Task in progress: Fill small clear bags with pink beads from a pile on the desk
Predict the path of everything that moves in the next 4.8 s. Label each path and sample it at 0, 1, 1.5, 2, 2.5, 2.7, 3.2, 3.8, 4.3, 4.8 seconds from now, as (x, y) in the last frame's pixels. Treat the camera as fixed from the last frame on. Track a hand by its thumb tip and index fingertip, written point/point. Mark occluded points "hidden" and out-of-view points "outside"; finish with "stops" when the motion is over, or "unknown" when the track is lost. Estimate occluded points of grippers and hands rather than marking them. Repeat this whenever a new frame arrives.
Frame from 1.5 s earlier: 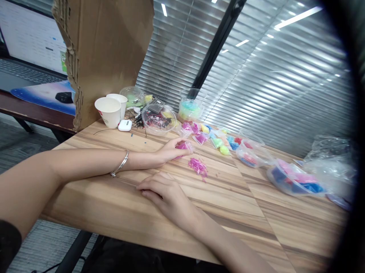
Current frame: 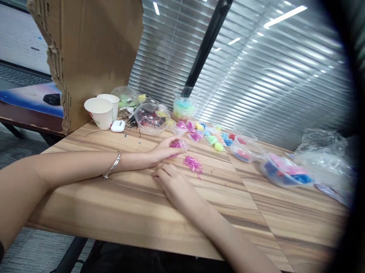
small clear bag of pink beads: (178, 145) (177, 146) (178, 147) (179, 148) (177, 146) (175, 147) (177, 145) (204, 145) (215, 143) (215, 140)
left hand: (186, 150)/(186, 142) (187, 146)/(185, 143) (188, 150)/(187, 145) (188, 151)/(188, 145) (184, 141)/(184, 140) (180, 140)/(181, 139) (178, 138)/(180, 138) (188, 150)/(190, 138) (180, 160)/(184, 157) (180, 162)/(183, 163)
right hand: (158, 177)/(153, 178) (190, 150)/(186, 148) (191, 148)/(187, 146) (190, 148)/(183, 146) (189, 149)/(185, 142) (188, 149)/(184, 141) (188, 147)/(187, 138) (200, 145)/(204, 131) (211, 141)/(213, 130) (211, 143)/(219, 129)

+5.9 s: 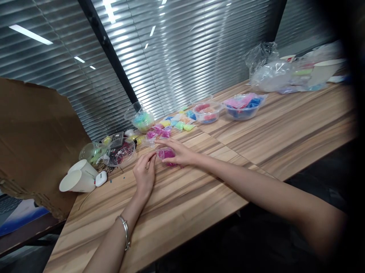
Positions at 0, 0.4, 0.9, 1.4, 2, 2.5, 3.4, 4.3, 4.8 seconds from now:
small clear bag of pink beads: (166, 154) (166, 154) (166, 154) (166, 154) (166, 153) (172, 138) (170, 143) (166, 152) (165, 153)
left hand: (156, 157)/(158, 152) (156, 158)/(159, 153) (156, 157)/(158, 151) (156, 158)/(157, 152) (154, 158)/(155, 151) (154, 165)/(158, 155) (154, 157)/(151, 149) (157, 158)/(149, 148) (158, 159)/(153, 150)
right hand: (163, 162)/(155, 142) (163, 162)/(155, 143) (163, 162)/(154, 143) (163, 161)/(155, 143) (162, 160)/(155, 141) (172, 135)/(174, 120) (170, 139)/(170, 127) (163, 161)/(156, 145) (163, 161)/(156, 145)

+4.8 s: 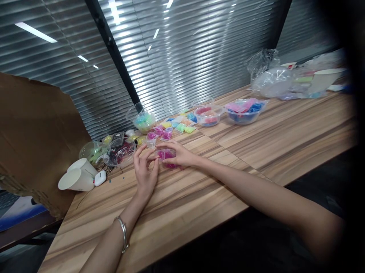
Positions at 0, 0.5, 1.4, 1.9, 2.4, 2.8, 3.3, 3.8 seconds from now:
small clear bag of pink beads: (166, 154) (166, 154) (166, 156) (165, 155) (169, 138) stops
left hand: (159, 160)/(154, 151) (159, 160)/(157, 151) (156, 160)/(156, 152) (153, 159)/(153, 152) (161, 167)/(162, 166) (161, 167)/(163, 166) (162, 166)/(164, 166) (160, 160)/(161, 161)
right hand: (163, 162)/(157, 146) (163, 163)/(156, 147) (162, 164)/(156, 148) (162, 161)/(156, 146) (168, 141)/(170, 128) (168, 142)/(169, 129) stops

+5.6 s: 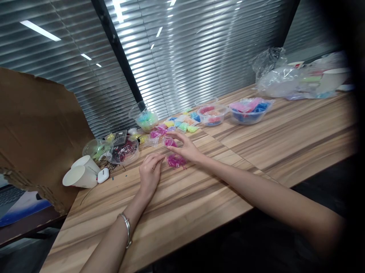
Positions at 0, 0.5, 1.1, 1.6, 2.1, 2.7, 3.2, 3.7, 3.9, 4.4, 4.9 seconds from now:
small clear bag of pink beads: (170, 142) (168, 152) (168, 155) (182, 138) (180, 137) (178, 139) (165, 150) (165, 148) (165, 149) (158, 153) (156, 154)
left hand: (163, 160)/(167, 157) (159, 158)/(160, 153) (159, 158)/(160, 153) (165, 166)/(169, 165) (168, 167)/(170, 165) (167, 163)/(169, 164) (157, 156)/(158, 153) (158, 156)/(160, 150) (163, 157)/(161, 148) (160, 157)/(156, 147) (158, 158)/(156, 148)
right hand: (169, 147)/(167, 134) (165, 159)/(159, 145) (165, 162)/(158, 146) (184, 132)/(190, 125) (184, 132)/(188, 125) (181, 133)/(184, 127) (166, 155)/(161, 141) (167, 153)/(161, 141) (167, 151)/(162, 140) (169, 144)/(165, 139) (179, 150)/(174, 150)

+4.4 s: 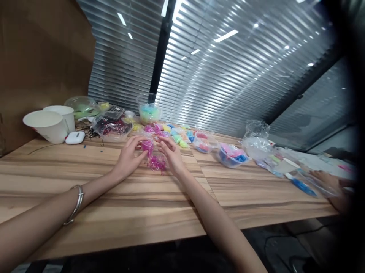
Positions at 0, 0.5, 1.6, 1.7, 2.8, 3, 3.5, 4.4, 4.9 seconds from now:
small clear bag of pink beads: (147, 146) (144, 146) (146, 148) (146, 148) (149, 151) (147, 152) (149, 153) (150, 153) (155, 165)
left hand: (147, 150)/(149, 140) (143, 150)/(148, 140) (145, 151)/(151, 144) (145, 152)/(151, 143) (153, 156)/(154, 143) (151, 156)/(155, 142) (153, 156)/(157, 143) (153, 154)/(153, 142) (158, 170)/(162, 157)
right hand: (162, 144)/(160, 138) (163, 154)/(159, 151) (163, 154)/(158, 155) (164, 154)/(158, 155) (160, 148)/(162, 144) (161, 146)/(163, 142) (159, 147)/(160, 142) (174, 138)/(166, 135) (182, 137)/(175, 135)

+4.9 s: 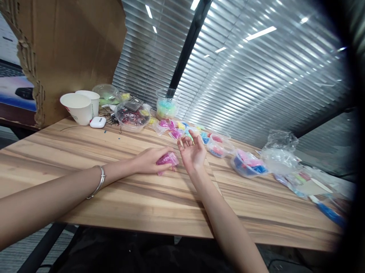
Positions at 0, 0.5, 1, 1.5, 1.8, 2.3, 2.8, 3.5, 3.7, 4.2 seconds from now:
small clear bag of pink beads: (168, 159) (169, 167) (168, 159) (166, 154) (166, 153) (165, 155) (166, 152) (158, 137) (156, 137) (161, 143)
left hand: (171, 164)/(175, 153) (172, 173)/(175, 163) (171, 163)/(172, 156) (171, 158)/(170, 151) (170, 156)/(168, 150) (170, 158)/(168, 154) (170, 156)/(170, 149) (161, 142)/(160, 132) (160, 139)/(160, 136) (166, 146)/(165, 138)
right hand: (198, 136)/(191, 132) (193, 137)/(187, 134) (190, 138)/(183, 134) (187, 138)/(177, 134) (184, 139)/(172, 134) (193, 136)/(182, 131) (186, 137)/(174, 134) (162, 162)/(160, 148) (160, 161)/(156, 155) (161, 157)/(159, 156)

